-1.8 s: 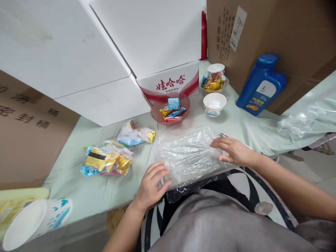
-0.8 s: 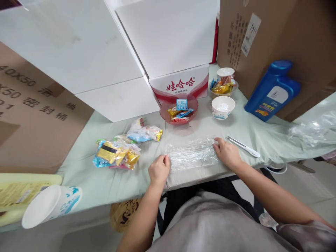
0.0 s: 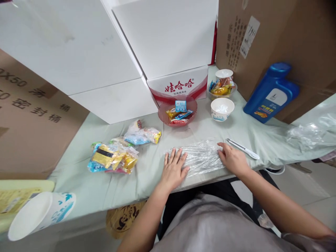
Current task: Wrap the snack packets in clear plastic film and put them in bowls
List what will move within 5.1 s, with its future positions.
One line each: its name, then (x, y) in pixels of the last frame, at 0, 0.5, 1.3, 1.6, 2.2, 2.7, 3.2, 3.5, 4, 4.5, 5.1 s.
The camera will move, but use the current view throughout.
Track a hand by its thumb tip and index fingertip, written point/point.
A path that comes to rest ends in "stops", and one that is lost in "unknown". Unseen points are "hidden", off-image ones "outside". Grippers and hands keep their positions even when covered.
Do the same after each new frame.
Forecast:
clear plastic film sheet: (195, 158) (194, 158) (197, 164) (196, 159) (192, 158) (191, 158) (205, 164) (201, 161) (197, 160) (198, 161) (196, 158)
left hand: (187, 166)/(187, 153) (186, 167)/(187, 153) (173, 184)/(177, 184) (169, 163)/(170, 163) (167, 157)/(164, 153) (188, 168)/(185, 153) (205, 188)/(212, 177) (200, 184)/(207, 175) (201, 182)/(206, 173) (190, 167)/(194, 163) (191, 165)/(194, 165)
right hand: (220, 150)/(219, 144) (198, 165)/(195, 150) (232, 171)/(227, 172) (226, 155)/(222, 154) (215, 151)/(216, 145) (208, 179)/(205, 156) (228, 182)/(222, 184) (196, 152)/(194, 153) (189, 149)/(190, 146) (190, 147)/(192, 144) (205, 177)/(199, 173)

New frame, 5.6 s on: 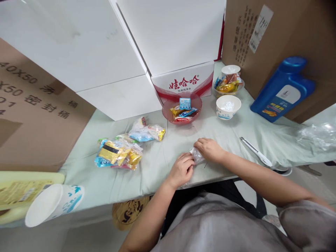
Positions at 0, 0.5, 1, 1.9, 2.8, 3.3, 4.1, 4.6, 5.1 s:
clear plastic film sheet: (197, 155) (198, 152) (204, 143) hidden hidden hidden hidden hidden hidden
clear plastic film sheet: (155, 132) (155, 132) (155, 132) (155, 132) (194, 159) (196, 156) (195, 152) (196, 160) (198, 172)
yellow snack packets: (158, 132) (158, 132) (158, 132) (158, 132) (195, 160) (195, 157) (196, 157) (193, 159) (193, 159)
white utility knife: (256, 152) (256, 152) (256, 152) (256, 152) (247, 142) (225, 161) (249, 147) stops
left hand: (191, 166)/(197, 166) (196, 166)/(200, 162) (190, 162)/(194, 161) (182, 157)/(185, 151) (200, 170)/(197, 154) (198, 167)/(191, 151) (169, 154)/(172, 154) (176, 168)/(178, 158) (191, 183)/(197, 183)
right hand: (198, 149)/(196, 149) (200, 141)/(199, 142) (210, 141)/(203, 142) (231, 128)/(232, 123) (246, 143)/(244, 137) (203, 164)/(194, 160) (214, 154)/(210, 154) (220, 163)/(212, 158) (215, 161)/(213, 161)

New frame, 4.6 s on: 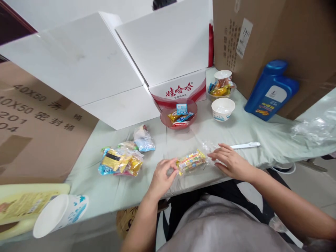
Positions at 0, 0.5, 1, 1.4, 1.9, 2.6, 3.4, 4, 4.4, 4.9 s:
clear plastic film sheet: (193, 162) (196, 173) (192, 175) (190, 169) (186, 166) (188, 165) (194, 166) (193, 158) (194, 167) (192, 156)
yellow snack packets: (191, 162) (191, 161) (189, 156) (173, 139) (173, 139) (178, 117) stops
left hand: (176, 171)/(177, 161) (190, 185)/(196, 184) (186, 164)/(183, 152) (180, 152)/(179, 139) (173, 145)/(169, 137) (188, 130)/(185, 125) (190, 161)/(190, 147) (183, 195)/(184, 182) (173, 188)/(176, 188) (169, 157)/(169, 156)
right hand: (217, 164)/(208, 159) (212, 162)/(211, 162) (198, 158)/(196, 143) (197, 161)/(196, 143) (198, 161)/(197, 145) (198, 161)/(197, 146) (193, 152)/(192, 137) (227, 177)/(219, 171) (229, 176)/(227, 179) (212, 141)/(209, 138)

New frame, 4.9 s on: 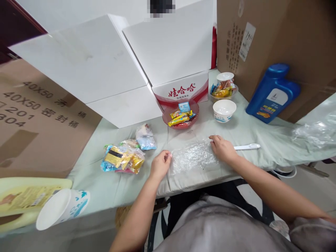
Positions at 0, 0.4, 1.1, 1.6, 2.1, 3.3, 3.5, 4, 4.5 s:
left hand: (170, 156)/(170, 155) (175, 154)/(171, 150) (163, 149)/(165, 145) (172, 156)/(172, 150) (170, 155)/(172, 156) (171, 151)/(172, 149) (170, 150)/(171, 146) (185, 160)/(186, 151) (182, 166)/(182, 151)
right hand: (213, 142)/(210, 138) (198, 159)/(195, 152) (198, 162)/(195, 152) (211, 149)/(213, 139) (216, 145)/(214, 140) (205, 138)/(201, 135) (204, 139)/(201, 138) (207, 138)/(204, 137) (205, 176)/(198, 157)

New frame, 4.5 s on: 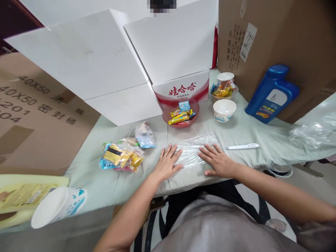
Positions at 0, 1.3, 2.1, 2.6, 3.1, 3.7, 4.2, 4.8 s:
clear plastic film sheet: (191, 152) (199, 160) (199, 157) (202, 166) (195, 162) (192, 161) (191, 156) (191, 155)
left hand: (182, 164)/(182, 150) (174, 159)/(174, 159) (190, 167)/(192, 158) (189, 170)/(190, 162) (205, 192)/(206, 176) (197, 183)/(201, 174) (187, 170)/(186, 160) (182, 156)/(188, 153)
right hand: (204, 175)/(198, 155) (223, 153)/(223, 153) (204, 178)/(202, 158) (230, 174)/(224, 175) (216, 178)/(206, 180) (184, 153)/(181, 147) (192, 144)/(191, 143) (195, 176)/(191, 168)

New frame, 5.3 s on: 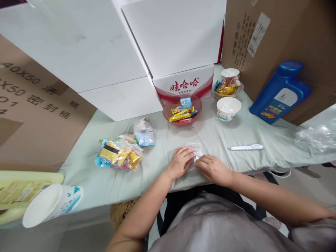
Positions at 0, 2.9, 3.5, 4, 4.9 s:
blue snack packets in clear film: (145, 137) (192, 155) (193, 159) (191, 159) (192, 156)
white utility knife: (246, 147) (246, 147) (233, 146) (223, 151) (256, 146)
left hand: (192, 160)/(197, 155) (191, 152)/(184, 145) (188, 167)/(193, 162) (186, 165)/(182, 152) (168, 158)/(167, 157)

